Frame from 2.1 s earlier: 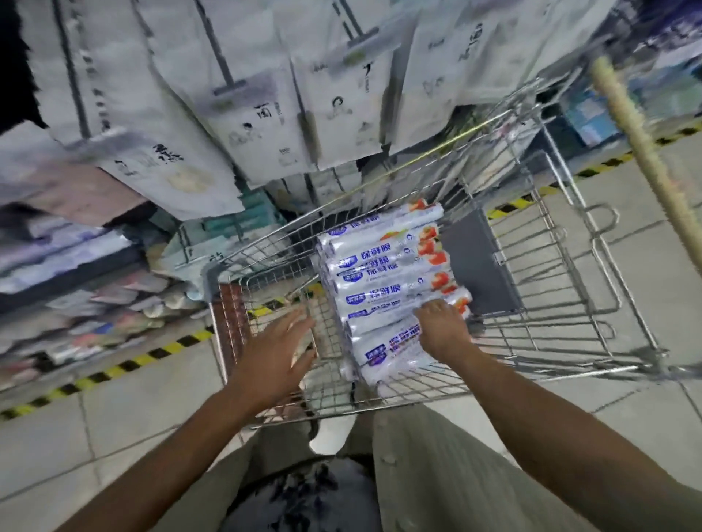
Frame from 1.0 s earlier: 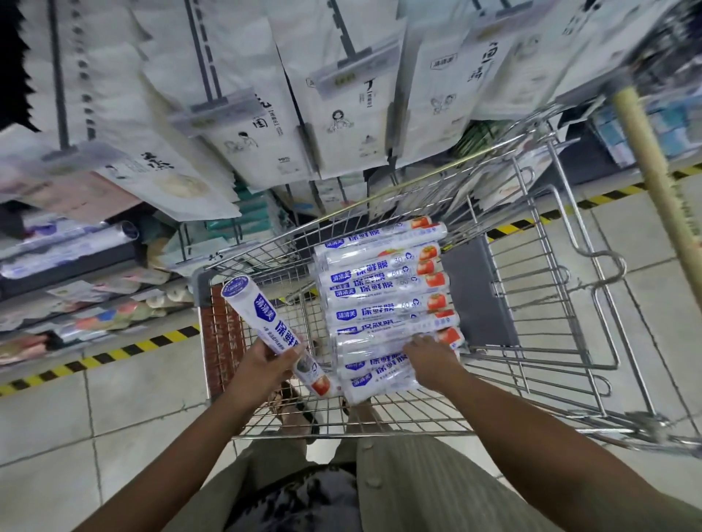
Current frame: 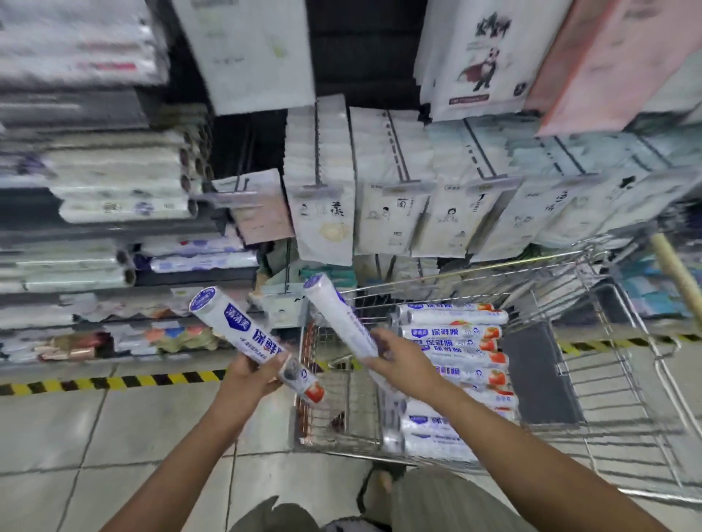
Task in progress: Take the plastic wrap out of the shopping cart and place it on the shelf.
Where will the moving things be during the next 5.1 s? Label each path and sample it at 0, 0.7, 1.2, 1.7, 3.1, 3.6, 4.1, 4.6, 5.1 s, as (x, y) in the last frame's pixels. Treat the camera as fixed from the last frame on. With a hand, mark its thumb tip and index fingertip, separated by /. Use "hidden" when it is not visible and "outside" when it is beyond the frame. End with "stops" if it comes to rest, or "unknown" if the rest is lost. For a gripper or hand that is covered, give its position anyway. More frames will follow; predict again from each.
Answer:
plastic wrap roll marked 30: (257, 344) outside outside outside outside outside outside outside outside
thick plastic wrap roll marked 60: (353, 335) outside outside outside outside outside outside stops
left hand: (283, 359)/(283, 352) outside outside outside outside outside outside outside outside
right hand: (360, 363)/(365, 336) outside outside outside outside outside outside outside outside

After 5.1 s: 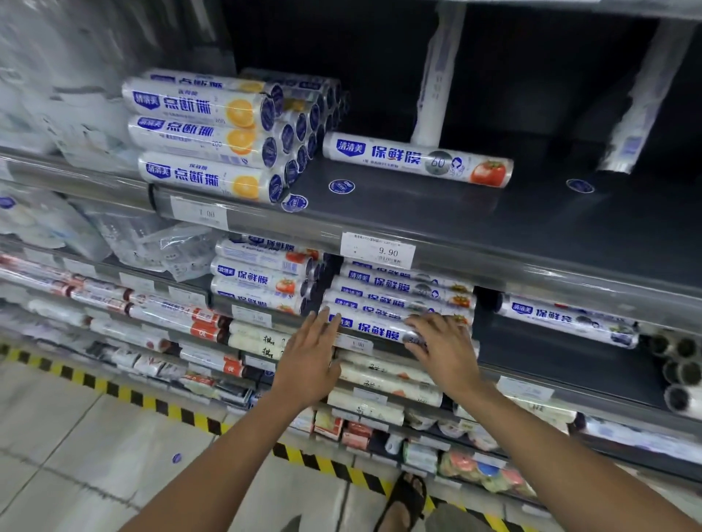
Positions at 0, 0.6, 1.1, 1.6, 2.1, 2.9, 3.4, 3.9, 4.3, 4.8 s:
left hand: (338, 359)/(335, 315) (340, 357)/(336, 309) (342, 352)/(333, 305) (335, 351)/(334, 306) (361, 421)/(369, 376) outside outside outside outside outside
right hand: (408, 346)/(407, 323) (407, 342)/(406, 320) (436, 353)/(434, 326) (432, 355)/(432, 325) (478, 418)/(486, 383) outside outside outside outside outside

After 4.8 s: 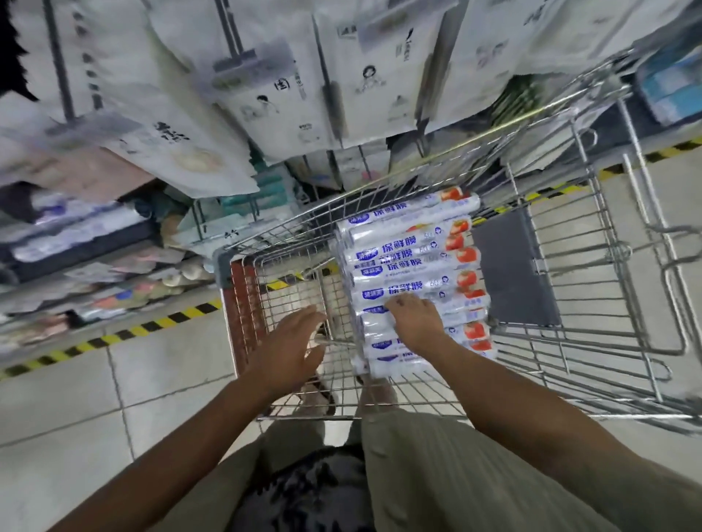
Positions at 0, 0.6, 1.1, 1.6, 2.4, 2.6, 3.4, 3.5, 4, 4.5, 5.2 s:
plastic wrap roll marked 30: (423, 308) (311, 315) (280, 341) (194, 349) outside outside outside outside outside outside outside
thick plastic wrap roll marked 60: (417, 286) (417, 286) (416, 272) (258, 287) outside outside outside outside hidden outside outside
left hand: (322, 347)/(324, 317) (336, 319)/(321, 297) (305, 338)/(286, 325) (236, 342)/(218, 323) outside outside outside outside outside outside outside
right hand: (403, 324)/(388, 304) (373, 258)/(358, 262) (391, 287)/(384, 263) (250, 269)/(256, 236) outside outside outside outside unknown

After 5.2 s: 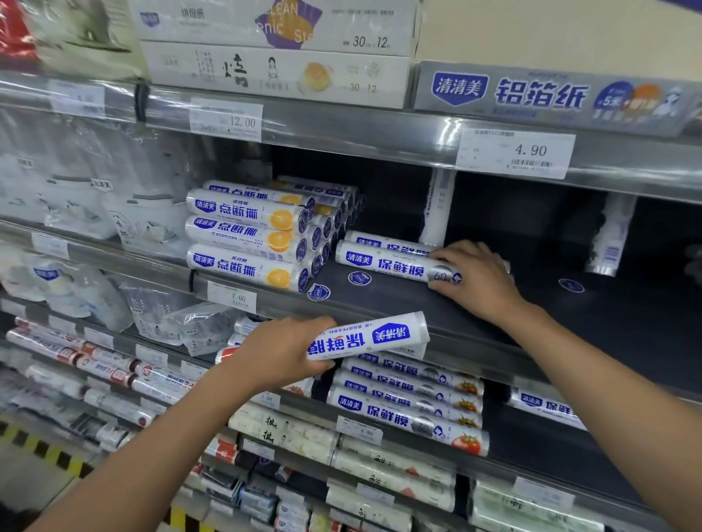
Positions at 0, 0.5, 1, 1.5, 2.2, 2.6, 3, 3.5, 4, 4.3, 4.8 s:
plastic wrap roll marked 30: (327, 343) (337, 365) (351, 406) (317, 421) (372, 440) (404, 414) (429, 358) (422, 358) (419, 360) (419, 360) hidden
left hand: (333, 364)/(333, 337) (346, 385)/(347, 358) (291, 422)/(291, 394) (305, 380)/(299, 361) (353, 468)/(352, 420) (400, 421)/(402, 383) (375, 405)/(380, 381) (370, 418)/(376, 394) (383, 429)/(390, 401) (427, 501)/(434, 471) outside
right hand: (432, 285)/(432, 257) (391, 366)/(384, 326) (410, 430)/(402, 387) (334, 499)/(337, 454) (442, 418)/(430, 415) (449, 436)/(449, 400) (454, 374)/(458, 357) (445, 370)/(447, 347) (460, 414)/(459, 390) (516, 509)/(514, 475) outside

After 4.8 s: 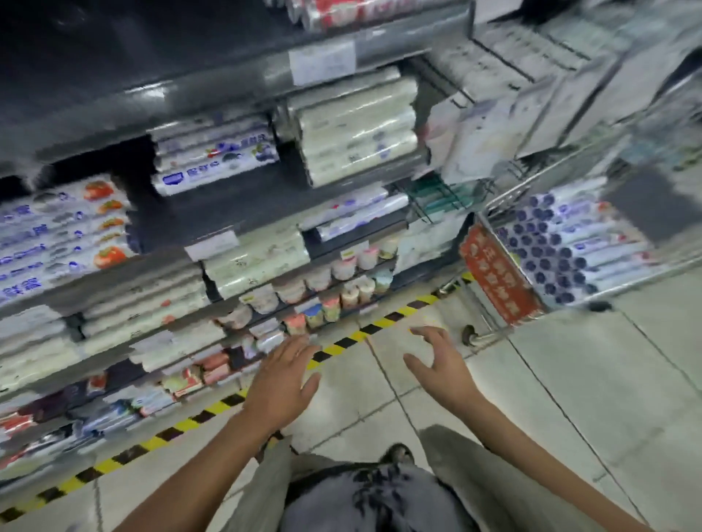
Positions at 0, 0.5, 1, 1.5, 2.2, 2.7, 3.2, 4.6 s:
plastic wrap roll with red sticker: hidden hidden hidden (620, 160) (607, 166) (650, 124) (620, 172) outside
plastic wrap roll marked 30: hidden hidden hidden hidden hidden hidden (593, 194) (422, 371)
left hand: (319, 372)/(316, 348) (515, 338)/(521, 319) (603, 263)/(611, 252) (597, 222)/(595, 208) (600, 211)/(575, 216) (618, 187)/(580, 182) (589, 210)/(565, 211) (410, 466)/(396, 470)
right hand: (406, 355)/(410, 332) (598, 394)/(604, 375) (677, 312)/(681, 301) (648, 230)/(638, 225) (573, 202)/(555, 193) (609, 146)/(590, 151) (582, 209)/(565, 201) (390, 355)/(373, 373)

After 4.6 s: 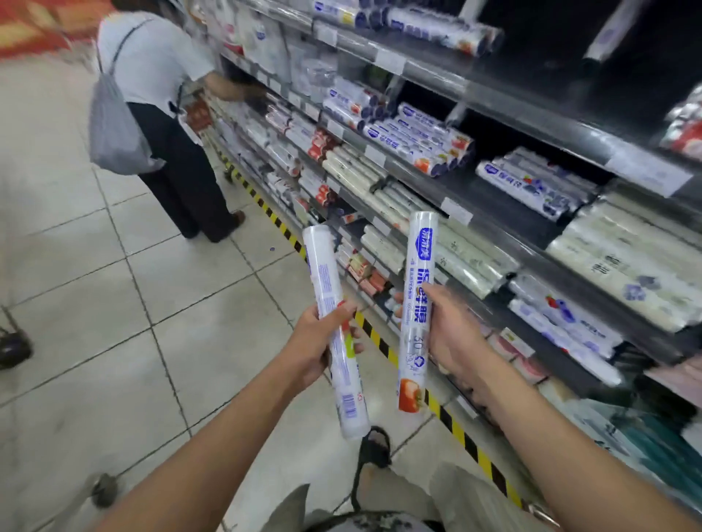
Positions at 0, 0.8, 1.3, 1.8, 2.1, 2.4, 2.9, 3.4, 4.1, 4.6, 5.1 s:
plastic wrap roll with red sticker: (336, 331) (299, 164) (311, 133) (327, 115) (338, 113) (344, 114) (370, 115) (408, 112) (413, 133) stops
plastic wrap roll marked 30: (417, 312) (348, 162) (354, 132) (414, 119) (420, 124) (419, 122) (402, 99) hidden hidden hidden hidden
left hand: (356, 306)/(351, 308) (301, 159)/(303, 161) (310, 129)/(315, 131) (327, 111)/(329, 114) (338, 109)/(339, 112) (342, 111)/(340, 106) (367, 113)/(371, 119) (383, 135)/(393, 127) (374, 150)/(392, 132) (342, 162)/(359, 150) (306, 219)/(324, 223)
right hand: (421, 290)/(405, 288) (346, 146)/(341, 153) (347, 127)/(358, 127) (406, 126)/(415, 114) (414, 127)/(423, 117) (412, 124)/(424, 113) (386, 130)/(397, 127) (422, 133)/(436, 122) (427, 153)/(437, 140) (387, 158)/(392, 153) (354, 248)/(371, 244)

